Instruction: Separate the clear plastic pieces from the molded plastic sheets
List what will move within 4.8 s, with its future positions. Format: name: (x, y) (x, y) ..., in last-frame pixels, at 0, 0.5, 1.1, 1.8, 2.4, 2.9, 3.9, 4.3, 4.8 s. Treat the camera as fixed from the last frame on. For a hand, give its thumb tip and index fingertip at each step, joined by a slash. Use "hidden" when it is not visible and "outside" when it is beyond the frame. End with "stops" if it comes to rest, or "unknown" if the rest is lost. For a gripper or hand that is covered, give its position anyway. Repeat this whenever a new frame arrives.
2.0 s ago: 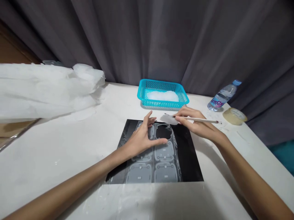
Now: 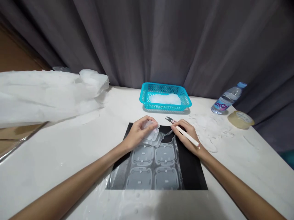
white craft knife: (186, 134) (184, 136) (189, 149) (185, 155) (183, 142) (176, 144) (165, 156) (162, 157) (169, 163)
clear plastic piece: (151, 131) (151, 131) (155, 136) (160, 136) hidden hidden hidden hidden hidden
left hand: (156, 123)/(154, 124) (158, 124)/(157, 126) (165, 128)/(164, 128) (164, 138)/(163, 136) (164, 87)/(162, 90) (143, 152)/(146, 132) (147, 153)/(148, 136) (147, 152)/(146, 132) (145, 150)/(137, 154)
right hand: (173, 126)/(174, 128) (174, 126)/(172, 128) (172, 134)/(169, 136) (171, 137)/(170, 135) (175, 126)/(170, 124) (161, 137)/(160, 133) (151, 150)/(149, 153) (149, 148)/(145, 143) (149, 148)/(145, 145)

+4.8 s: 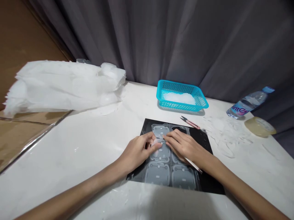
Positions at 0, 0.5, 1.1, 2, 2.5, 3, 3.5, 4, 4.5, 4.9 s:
white craft knife: (187, 160) (213, 128) (183, 147) (191, 138) (193, 156) (197, 161) (197, 140) (205, 108) (206, 157) (212, 165)
molded clear plastic sheet: (170, 160) (170, 160) (170, 160) (170, 160) (170, 160) (170, 160) (170, 160) (167, 162) (165, 153) (167, 155)
clear plastic piece: (161, 132) (179, 121) (157, 135) (154, 138) (160, 146) (166, 151) (175, 128) (189, 97) hidden hidden
left hand: (163, 144)/(154, 148) (162, 145)/(153, 130) (166, 133)/(160, 132) (162, 128)/(159, 129) (167, 138)/(162, 138) (169, 148)/(168, 147) (169, 155)/(169, 140) (169, 167)/(171, 139) (167, 152)/(169, 128) (184, 169)/(182, 144)
right hand: (167, 143)/(162, 139) (190, 122)/(186, 123) (168, 138)/(165, 137) (183, 126)/(179, 123) (173, 145)/(172, 147) (177, 146)/(174, 146) (186, 125)/(185, 127) (197, 94)/(192, 99) (190, 154)/(184, 151) (193, 161)/(188, 161)

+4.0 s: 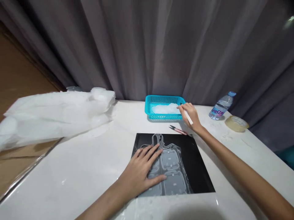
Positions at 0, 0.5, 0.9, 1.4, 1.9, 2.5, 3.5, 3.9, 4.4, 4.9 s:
white craft knife: (188, 117) (194, 160) (199, 166) (195, 168) (198, 177) (201, 173) (199, 179) (193, 178) (201, 139) (193, 153)
molded clear plastic sheet: (162, 172) (159, 164) (161, 165) stops
clear plastic piece: (170, 159) (170, 159) (170, 159) (170, 159) (170, 159) (170, 159) (170, 159) (170, 159) (176, 135) (162, 153)
left hand: (164, 177)/(163, 150) (160, 163)/(160, 139) (177, 176)/(173, 152) (173, 170)/(173, 151) (173, 172)/(173, 151) (175, 172)/(173, 151) (175, 171)/(174, 152) (175, 172)/(173, 151) (174, 170)/(165, 140) (168, 152)/(167, 148)
right hand: (178, 106)/(177, 110) (180, 161)/(175, 159) (182, 167)/(178, 168) (181, 168)/(177, 169) (182, 167)/(179, 169) (184, 172)/(178, 171) (182, 169)/(176, 170) (178, 168)/(171, 159) (185, 130)/(181, 129) (173, 151)/(163, 145)

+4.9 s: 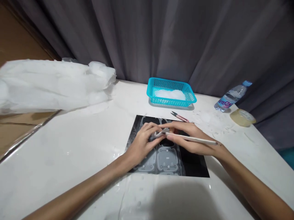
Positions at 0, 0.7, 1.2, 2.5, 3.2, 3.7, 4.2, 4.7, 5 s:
white craft knife: (192, 139) (183, 146) (191, 142) (190, 138) (193, 145) (192, 153) (191, 155) stops
clear plastic piece: (159, 133) (153, 140) (143, 126) (162, 147) (161, 144) (160, 146) (158, 143) stops
left hand: (166, 136)/(165, 132) (164, 135)/(161, 136) (146, 116)/(142, 120) (156, 127)/(167, 137) (148, 121)/(165, 132) (163, 141)/(164, 135) (160, 137)/(162, 134) (158, 134)/(162, 135) (158, 134)/(162, 135)
right hand: (171, 134)/(161, 128) (167, 136)/(165, 137) (177, 128)/(176, 132) (174, 125)/(171, 134) (173, 130)/(174, 140) (172, 137)/(173, 145) (172, 138)/(169, 141) stops

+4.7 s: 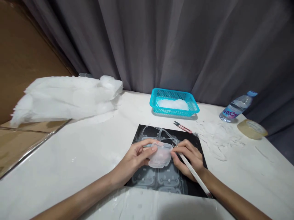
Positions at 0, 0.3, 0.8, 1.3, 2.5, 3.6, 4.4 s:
white craft knife: (194, 173) (193, 173) (194, 173) (189, 168) (182, 162) (168, 166) (167, 174)
left hand: (159, 146)/(163, 147) (159, 146)/(163, 147) (161, 156)/(160, 156) (160, 152)/(154, 157) (149, 167)/(156, 142) stops
right hand: (174, 151)/(172, 152) (175, 151)/(172, 152) (174, 151)/(172, 151) (175, 147)/(171, 145) (165, 154)/(161, 147) (152, 164)/(151, 164) (149, 161)/(150, 157)

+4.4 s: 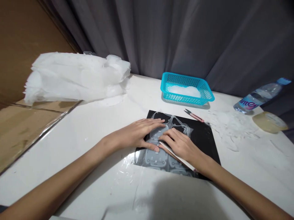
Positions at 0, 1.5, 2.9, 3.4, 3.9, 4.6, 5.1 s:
white craft knife: (178, 156) (204, 131) (188, 154) (197, 148) (191, 153) (195, 145) (197, 152)
clear plastic piece: (158, 134) (173, 119) (153, 120) (159, 128) (163, 127) (163, 124) (163, 131)
left hand: (159, 151)/(166, 125) (161, 138)/(154, 129) (161, 115)/(157, 118) (166, 118)/(162, 121) (169, 129)/(162, 122) (170, 128)/(163, 122) (170, 137)/(165, 126)
right hand: (160, 144)/(161, 140) (183, 121)/(179, 121) (177, 132)/(176, 138) (182, 128)/(180, 128) (172, 135)/(174, 135) (173, 134)/(174, 137) (173, 139)/(177, 143)

